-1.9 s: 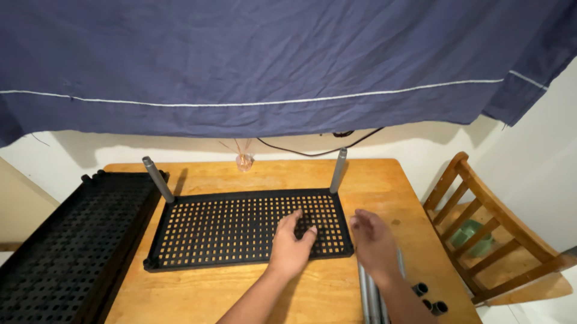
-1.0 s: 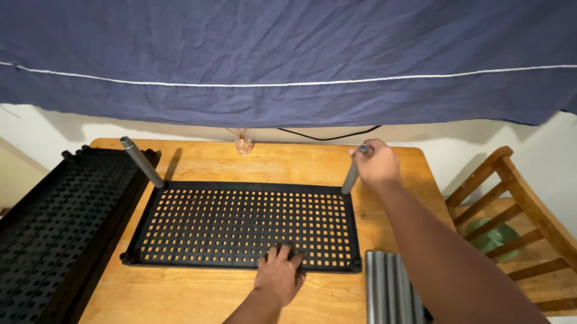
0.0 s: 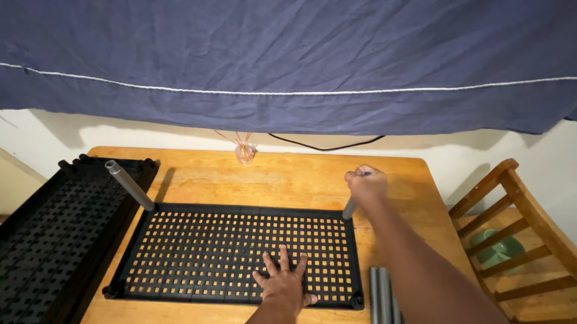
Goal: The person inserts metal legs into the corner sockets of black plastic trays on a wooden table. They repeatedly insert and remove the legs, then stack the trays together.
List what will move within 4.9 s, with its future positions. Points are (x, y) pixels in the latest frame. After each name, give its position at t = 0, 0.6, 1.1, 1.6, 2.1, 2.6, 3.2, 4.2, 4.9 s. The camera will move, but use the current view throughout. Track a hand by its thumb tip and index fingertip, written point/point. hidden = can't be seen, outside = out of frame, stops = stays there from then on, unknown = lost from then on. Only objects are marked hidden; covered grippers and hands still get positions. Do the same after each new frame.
gray tubular leg: (355, 196) (355, 199) (352, 197) (353, 198) (351, 194) (353, 195) (352, 197) (359, 139) (363, 189)
left hand: (319, 302)/(304, 253) (317, 302)/(303, 253) (317, 301)/(303, 252) (324, 305)/(331, 249) (320, 300)/(330, 249) (323, 301)/(331, 251) (331, 289)/(330, 253) (324, 281)/(334, 232) (323, 205)/(324, 206)
right hand: (349, 177)/(356, 182) (343, 174)/(353, 182) (341, 182)/(348, 180) (341, 175)/(350, 186) (339, 180)/(351, 187) (339, 195)/(349, 194) (339, 189)/(345, 192) (340, 145)/(351, 145) (363, 169)/(363, 182)

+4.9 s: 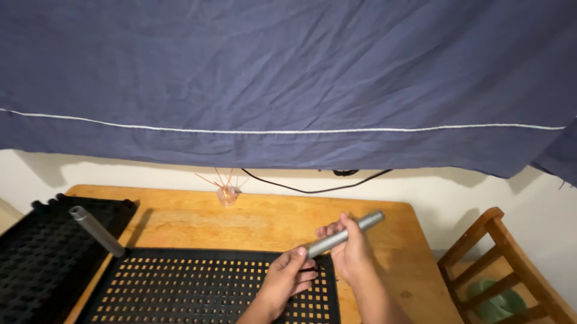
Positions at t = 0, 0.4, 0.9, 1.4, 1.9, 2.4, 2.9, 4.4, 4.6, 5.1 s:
gray tubular leg: (343, 235) (291, 242) (224, 251) (192, 260) (191, 272) (206, 300) (208, 303) (214, 292) (210, 300) (202, 323)
left hand: (303, 251)/(307, 250) (241, 253)/(243, 251) (151, 264)/(162, 257) (102, 273)/(121, 258) (123, 267)/(133, 242) outside/(160, 293) outside/(167, 293) (125, 296)/(140, 273) (142, 300)/(150, 275) outside
right hand: (344, 214)/(344, 226) (335, 225)/(333, 230) (290, 237)/(283, 240) (268, 249)/(261, 249) (248, 307)/(251, 292) (228, 322)/(233, 303) outside/(229, 301) (272, 312)/(277, 287) outside/(257, 300) outside/(206, 294)

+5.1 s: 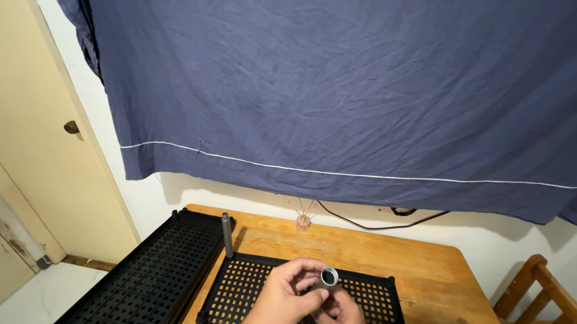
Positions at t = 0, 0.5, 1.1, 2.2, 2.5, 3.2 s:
gray tubular leg: (326, 286) (326, 290) (333, 269) (314, 265) (309, 278) (340, 301)
left hand: (321, 294)/(327, 272) (324, 299)/(328, 277) (291, 265)/(295, 260) (270, 252)/(271, 252) (273, 252)/(276, 245) (340, 289)/(342, 264)
right hand: (312, 306)/(314, 278) (320, 306)/(320, 282) (352, 287)/(361, 274) (360, 290)/(366, 273) (345, 320)/(343, 300) (330, 320)/(325, 310)

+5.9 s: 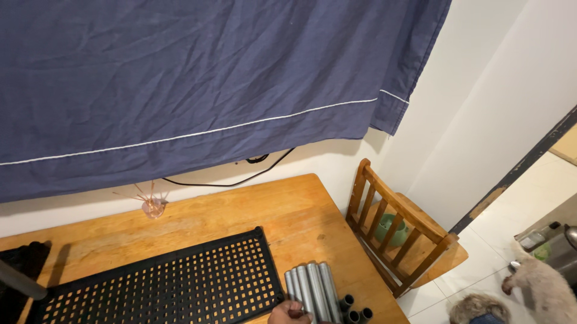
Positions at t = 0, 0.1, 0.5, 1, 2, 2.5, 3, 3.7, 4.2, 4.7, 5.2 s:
gray tubular leg: (16, 279) (16, 279) (16, 279) (16, 279) (16, 279) (16, 279) (16, 279) (30, 278) (19, 286) (28, 283) (10, 258)
left hand: (309, 316)/(300, 307) (306, 316)/(298, 307) (282, 307)/(275, 304) (174, 294)/(172, 288) outside outside outside outside outside stops

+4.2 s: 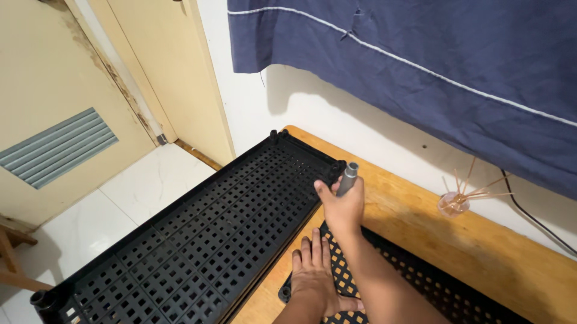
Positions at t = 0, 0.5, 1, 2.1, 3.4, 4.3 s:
gray tubular leg: (342, 193) (341, 192) (350, 165) (409, 238) outside outside
left hand: (362, 311)/(321, 238) (362, 311)/(321, 238) (363, 310)/(322, 238) (352, 241)/(353, 231) (502, 303)/(494, 293) outside
right hand: (320, 181)/(339, 183) (325, 186)/(338, 187) (330, 163)/(336, 170) (418, 219)/(406, 226) outside outside

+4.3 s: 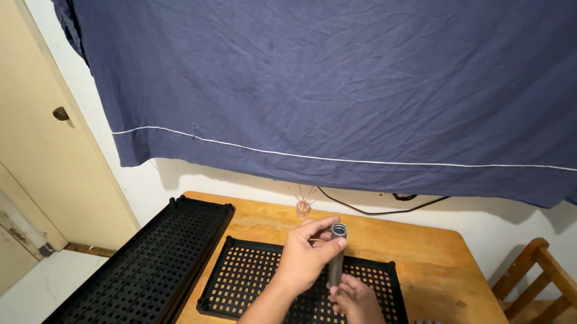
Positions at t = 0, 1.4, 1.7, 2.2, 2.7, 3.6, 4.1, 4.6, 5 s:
gray tubular leg: (336, 257) (348, 244) (346, 244) (345, 268) (348, 275) (356, 261) (348, 259) (339, 272) (346, 273)
left hand: (342, 243)/(338, 220) (299, 242)/(296, 225) (297, 238)/(294, 223) (342, 263)/(334, 234) (359, 277)/(353, 246) (310, 258)/(305, 238) (302, 250)/(301, 241) (328, 253)/(332, 240) (350, 268)/(349, 246)
right hand: (335, 289)/(334, 277) (406, 255)/(401, 242) (400, 261)/(398, 248) (353, 297)/(355, 281) (335, 310)/(332, 290) (403, 279)/(400, 263) (395, 286)/(400, 274) (361, 305)/(359, 294) (343, 312)/(342, 292)

